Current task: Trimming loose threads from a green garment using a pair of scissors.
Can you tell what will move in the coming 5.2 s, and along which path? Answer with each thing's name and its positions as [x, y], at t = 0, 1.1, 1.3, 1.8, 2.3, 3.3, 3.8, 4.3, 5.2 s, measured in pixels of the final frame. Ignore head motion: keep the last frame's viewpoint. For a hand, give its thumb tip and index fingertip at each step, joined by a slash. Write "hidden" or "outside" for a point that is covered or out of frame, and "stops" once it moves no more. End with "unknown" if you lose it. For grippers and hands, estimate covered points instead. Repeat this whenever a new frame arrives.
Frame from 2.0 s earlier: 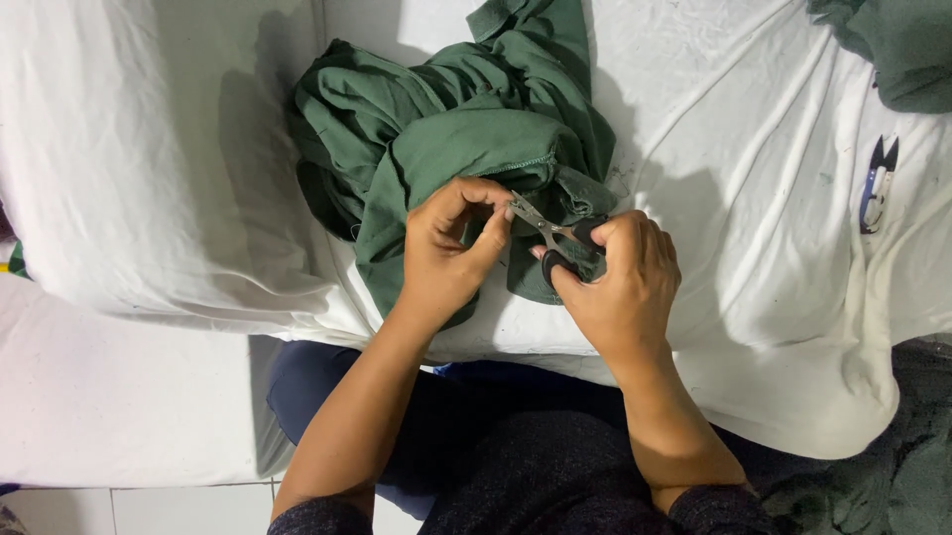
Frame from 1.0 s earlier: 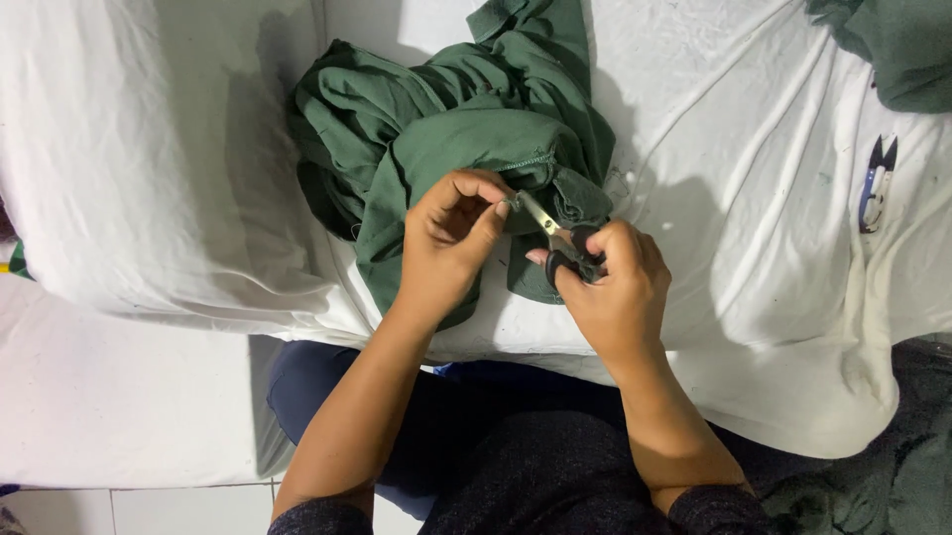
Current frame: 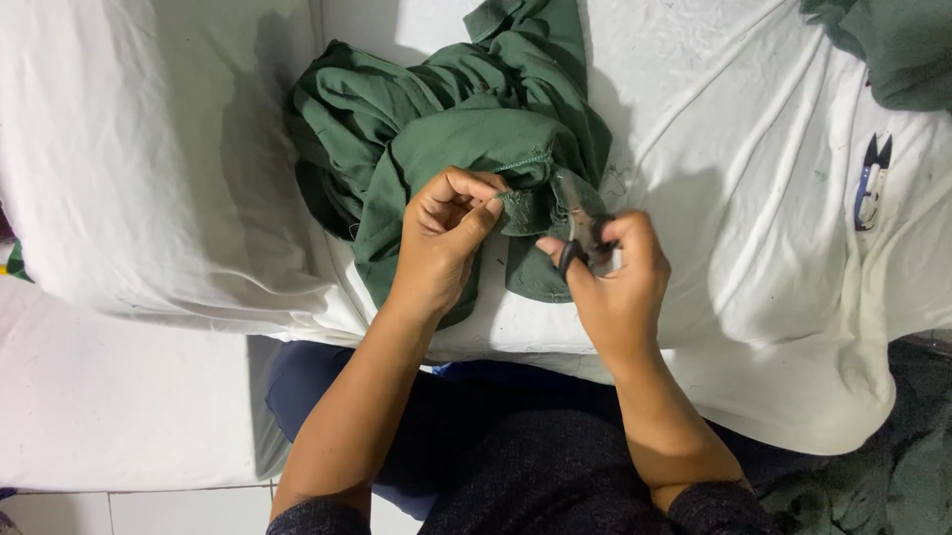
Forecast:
black-handled scissors: [579, 226] [635, 238] [581, 233] [583, 238] [573, 241] [568, 248] [594, 233] [565, 251] [542, 262]
left hand: [504, 202]/[500, 196] [507, 203]/[505, 198] [512, 204]/[508, 199] [522, 216]/[517, 209] [522, 211]/[518, 205] [527, 215]/[522, 208] [521, 215]/[531, 200] [516, 210]/[516, 191] [504, 196]/[506, 196]
right hand: [546, 239]/[605, 242] [559, 240]/[599, 244] [547, 211]/[581, 226] [549, 208]/[572, 220] [546, 206]/[569, 218] [535, 214]/[561, 221] [557, 205]/[581, 221] [528, 272]/[552, 252] [538, 274]/[519, 303]

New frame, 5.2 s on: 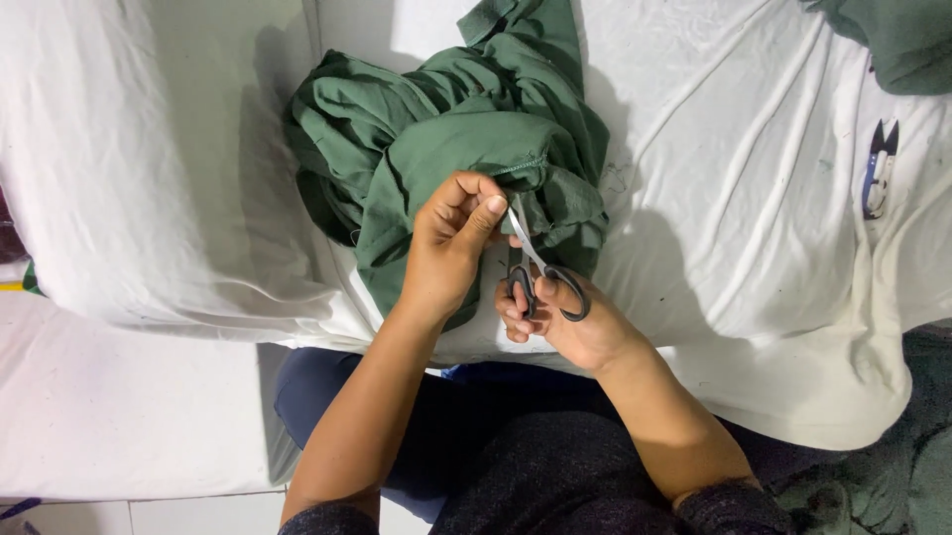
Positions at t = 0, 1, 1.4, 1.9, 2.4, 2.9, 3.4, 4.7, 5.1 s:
black-handled scissors: [537, 263] [526, 250] [597, 236] [594, 209] [618, 235] [594, 238] [563, 254] [614, 223] [521, 200]
left hand: [497, 198]/[499, 199] [502, 195]/[503, 201] [492, 193]/[499, 204] [528, 238]/[516, 206] [529, 235]/[526, 208] [537, 240]/[530, 208] [526, 216]/[519, 194] [486, 188]/[496, 182] [482, 189]/[490, 211]
right hand: [533, 275]/[516, 304] [511, 271]/[521, 284] [552, 248]/[592, 241] [550, 219]/[578, 217] [556, 242]/[613, 207] [560, 242]/[613, 228] [534, 256]/[588, 240] [572, 215]/[623, 203] [524, 200]/[541, 185]

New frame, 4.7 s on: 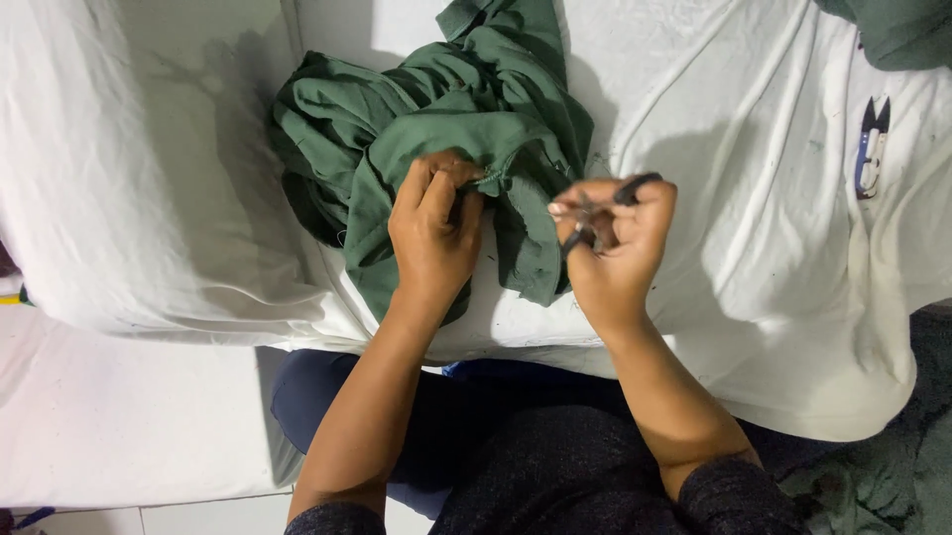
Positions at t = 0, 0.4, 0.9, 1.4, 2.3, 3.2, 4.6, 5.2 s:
black-handled scissors: [598, 210] [504, 191] [600, 233] [545, 188] [548, 158] [521, 209] [594, 173] [589, 172]
left hand: [470, 181]/[478, 173] [465, 181]/[473, 203] [464, 180]/[465, 165] [460, 173]/[472, 153] [475, 181]/[481, 166] [458, 175]/[461, 161] [471, 194]/[466, 179] [478, 188]/[458, 190]
right hand: [556, 203]/[605, 189] [508, 190]/[523, 174] [539, 273]/[570, 225] [522, 193]/[557, 170] [508, 164]/[551, 144] [478, 211]/[526, 182] [533, 167]/[578, 162] [537, 175]/[572, 162]

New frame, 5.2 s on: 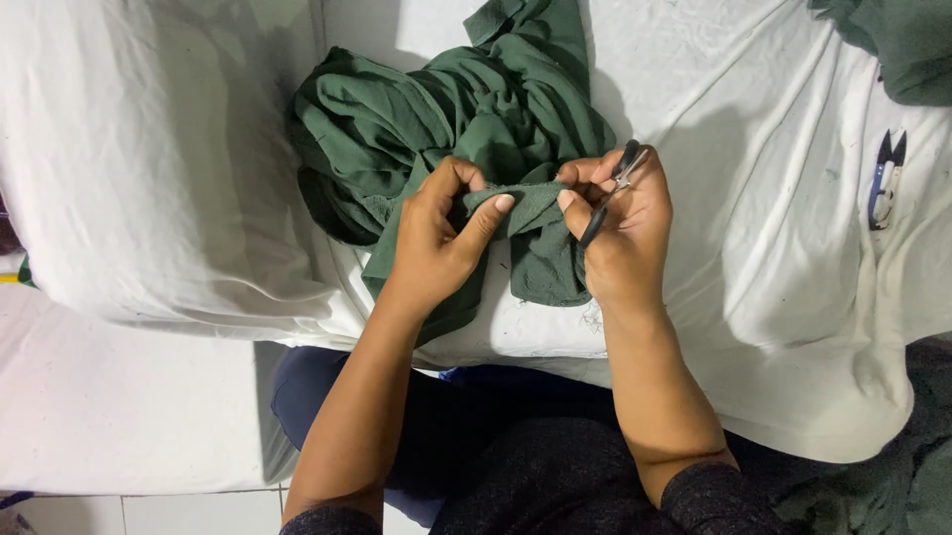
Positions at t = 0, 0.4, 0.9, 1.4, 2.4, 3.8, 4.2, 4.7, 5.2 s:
black-handled scissors: [616, 189] [605, 200] [576, 221] [538, 273] [531, 264] [558, 250] [596, 206] [625, 157] [636, 150]
left hand: [504, 198]/[483, 198] [500, 189]/[496, 178] [487, 188]/[478, 209] [476, 190]/[488, 224] [484, 197]/[496, 230] [478, 194]/[492, 226] [505, 203]/[477, 183] [478, 184]/[485, 174] [470, 178]/[483, 180]
right hand: [562, 188]/[600, 177] [548, 208]/[596, 175] [550, 251]/[598, 233] [553, 299]/[525, 328] [550, 282]/[542, 330] [595, 276]/[558, 324] [538, 217]/[579, 196] [561, 181]/[597, 172] [572, 173]/[605, 163]

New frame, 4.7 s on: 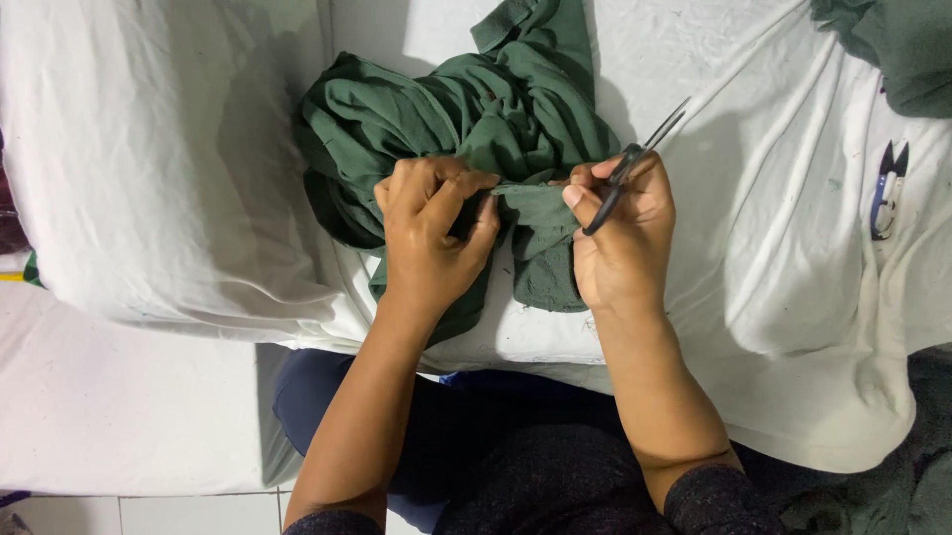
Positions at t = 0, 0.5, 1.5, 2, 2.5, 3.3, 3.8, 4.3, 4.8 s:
green garment: [461, 144] [461, 145] [463, 144] [460, 145] [460, 144] [459, 141] [475, 146] [486, 149] [486, 146]
black-handled scissors: [631, 163] [642, 157] [638, 150] [671, 147] [635, 194] [598, 204] [700, 201] [726, 195] [696, 211]
left hand: [485, 188]/[493, 178] [477, 182]/[489, 184] [539, 214]/[483, 168] [522, 208]/[508, 206] [464, 182]/[468, 168] [449, 185]/[422, 149] [527, 221]/[494, 172] [555, 261]/[549, 234] [533, 235]/[518, 209]
right hand: [567, 186]/[603, 178] [577, 178]/[611, 169] [593, 147]/[639, 143] [599, 158]/[638, 158] [579, 191]/[624, 186] [554, 214]/[609, 184] [655, 199]/[711, 187] [666, 183]/[713, 185] [641, 191]/[693, 192]

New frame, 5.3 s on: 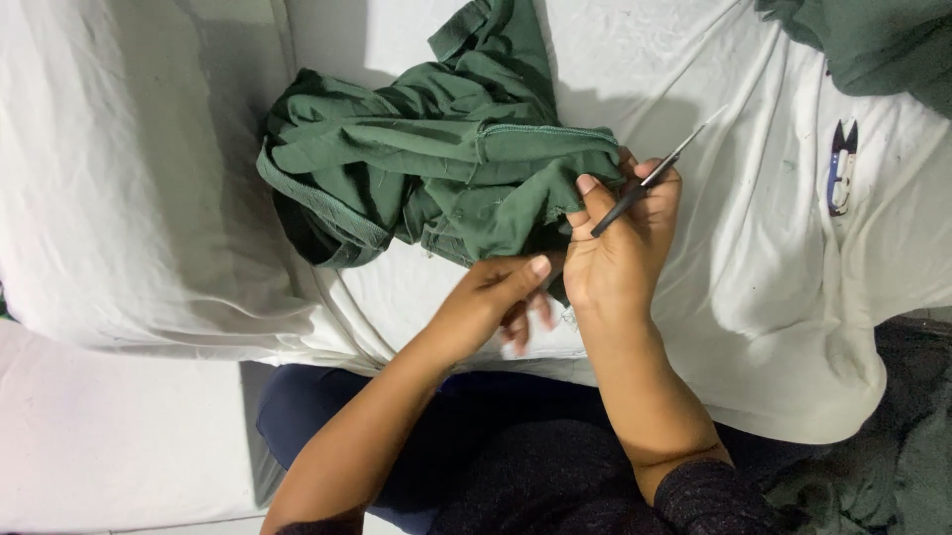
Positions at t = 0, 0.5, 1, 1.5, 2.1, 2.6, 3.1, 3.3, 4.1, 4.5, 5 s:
black-handled scissors: [652, 178] [636, 202] [622, 244] [584, 228] [585, 237] [561, 245] [546, 250] [543, 248] [550, 246] [554, 245] [573, 232]
left hand: [548, 257]/[558, 291] [468, 221]/[468, 214] [467, 227]/[454, 221] [479, 222]/[465, 225] [471, 216]/[452, 212] [464, 218]/[442, 203] [469, 220]/[447, 203] [471, 221]/[448, 204] [470, 219]/[448, 204] [462, 212]/[448, 195] [481, 222]/[461, 207]
right hand: [591, 182]/[640, 179] [576, 201]/[628, 197] [563, 217]/[636, 225] [519, 218]/[576, 204] [531, 252]/[592, 182] [549, 267]/[590, 242] [551, 274]/[577, 250] [551, 274]/[576, 253] [551, 269]/[586, 245] [547, 269]/[587, 247] [537, 242]/[588, 207]

